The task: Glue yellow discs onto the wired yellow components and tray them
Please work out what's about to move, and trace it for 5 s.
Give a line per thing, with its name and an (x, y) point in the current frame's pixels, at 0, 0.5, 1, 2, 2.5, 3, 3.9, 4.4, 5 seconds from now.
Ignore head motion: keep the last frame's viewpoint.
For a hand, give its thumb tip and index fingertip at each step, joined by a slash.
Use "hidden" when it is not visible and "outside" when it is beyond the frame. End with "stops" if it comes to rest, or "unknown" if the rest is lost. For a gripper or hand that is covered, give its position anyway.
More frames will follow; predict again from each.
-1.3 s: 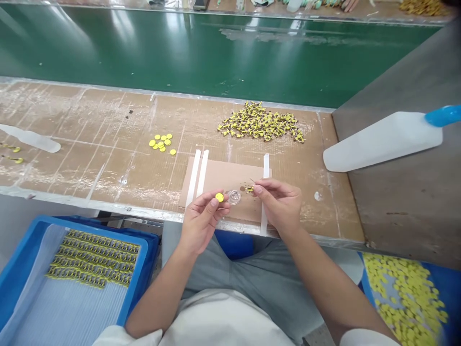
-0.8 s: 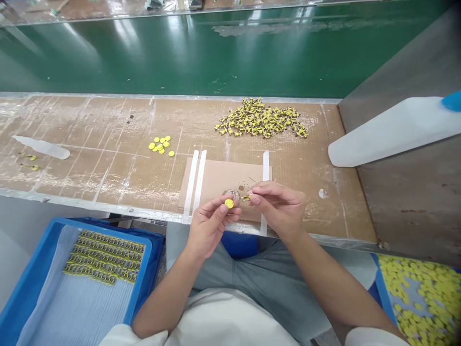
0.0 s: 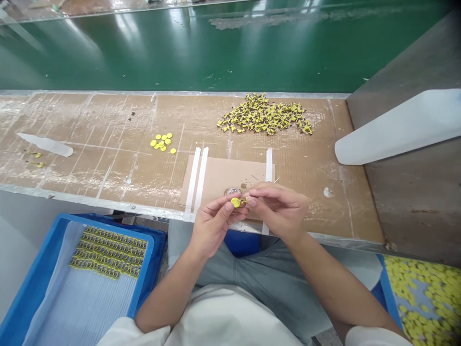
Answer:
yellow disc: (236, 202) (236, 203) (236, 203) (236, 203) (236, 204) (235, 205) (235, 205) (237, 211) (241, 229)
small yellow and black wired component: (243, 202) (243, 203) (241, 202) (241, 202) (239, 203) (239, 204) (238, 204) (240, 210) (245, 225)
left hand: (234, 202)/(240, 195) (233, 204)/(239, 196) (234, 204)/(239, 197) (234, 205)/(239, 197) (235, 205)/(238, 197) (235, 205)/(238, 197) (236, 209)/(236, 199) (239, 214)/(238, 205) (245, 232)/(238, 223)
right hand: (249, 200)/(251, 196) (248, 201)/(250, 197) (246, 201)/(248, 197) (245, 202)/(248, 199) (246, 205)/(247, 201) (245, 206)/(247, 200) (243, 207)/(244, 203) (245, 211)/(246, 205) (250, 226)/(252, 221)

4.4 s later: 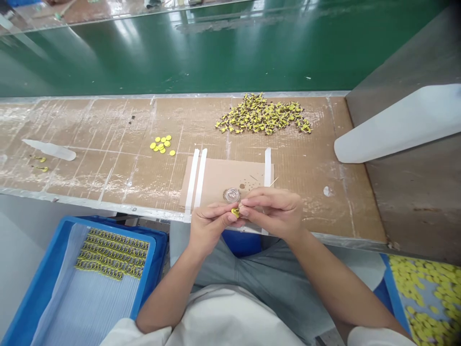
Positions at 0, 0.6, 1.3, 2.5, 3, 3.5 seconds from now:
yellow disc: (235, 211) (238, 230) (228, 260) (236, 309) (227, 282) (218, 270)
small yellow and black wired component: (238, 210) (242, 226) (230, 254) (246, 306) (227, 272) (218, 264)
left hand: (237, 214)/(236, 205) (242, 232)/(235, 223) (227, 261)/(228, 250) unknown
right hand: (243, 211)/(243, 206) (247, 226)/(248, 222) (238, 256)/(235, 252) (265, 335)/(267, 324) (235, 274)/(230, 270) (221, 261)/(217, 256)

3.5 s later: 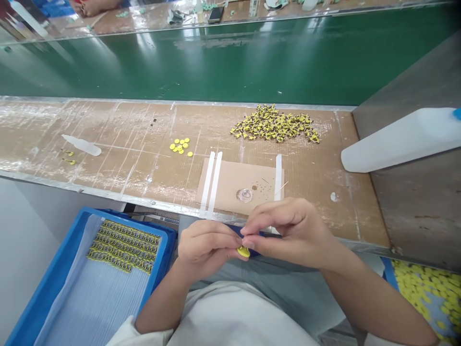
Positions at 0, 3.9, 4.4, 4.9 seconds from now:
right hand: (247, 244)/(243, 239) (271, 127)/(264, 137) (267, 132)/(264, 131) (262, 138)/(261, 134)

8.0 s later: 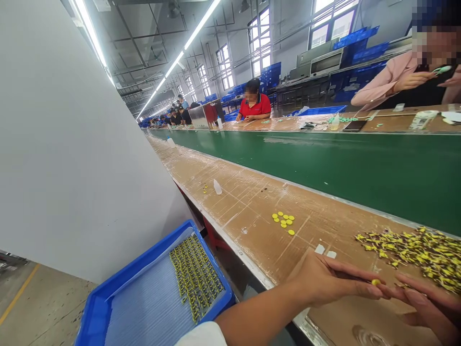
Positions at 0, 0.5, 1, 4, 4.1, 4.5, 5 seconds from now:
yellow disc: (376, 282) (369, 287) (336, 273) (340, 306) (336, 303) (339, 304) (340, 306)
small yellow and black wired component: hidden hidden (398, 289) hidden outside outside (399, 342)
left hand: (386, 299)/(378, 277) (376, 301)/(372, 280) (341, 280)/(338, 268) (341, 313)/(342, 306) (341, 309)/(341, 301) (339, 307)/(337, 297) (339, 307)/(338, 297)

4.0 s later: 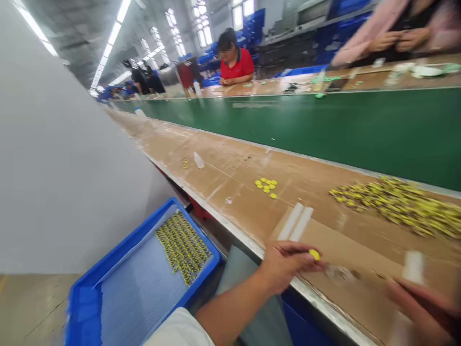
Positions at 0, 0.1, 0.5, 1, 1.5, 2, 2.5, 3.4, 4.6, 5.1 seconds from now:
yellow disc: (315, 254) (312, 252) (313, 252) (314, 253) (313, 252) (313, 252) (313, 253) (312, 254) (335, 278) (336, 279)
small yellow and black wired component: hidden (373, 275) (363, 274) (359, 271) (349, 268) (353, 271) (351, 269) (367, 275) (350, 283) (348, 282)
left hand: (317, 260)/(315, 252) (317, 257)/(315, 249) (314, 255)/(311, 246) (313, 254)/(313, 246) (313, 255)/(313, 247) (313, 254)/(314, 247) (313, 255)/(314, 248) (310, 255)/(310, 246) (331, 278)/(336, 267) (332, 279)/(336, 269)

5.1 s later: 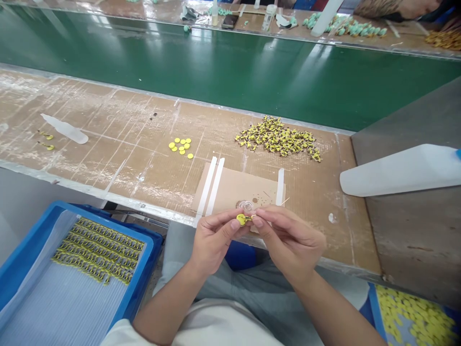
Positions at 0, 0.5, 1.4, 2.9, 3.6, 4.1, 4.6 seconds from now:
yellow disc: (241, 219) (241, 219) (242, 220) (244, 239) (251, 246) (253, 255) (237, 246)
small yellow and black wired component: (249, 219) (248, 219) (248, 219) (248, 236) (254, 241) (256, 250) (240, 241)
left hand: (239, 221)/(241, 210) (239, 221)/(241, 210) (241, 223)/(241, 211) (247, 242)/(239, 233) (253, 247)/(248, 238) (250, 250)/(252, 248) (236, 247)/(237, 239)
right hand: (256, 221)/(260, 215) (255, 220)/(259, 215) (256, 223)/(259, 218) (253, 233)/(253, 230) (262, 240)/(260, 233) (263, 249)/(262, 245) (246, 238)/(245, 235)

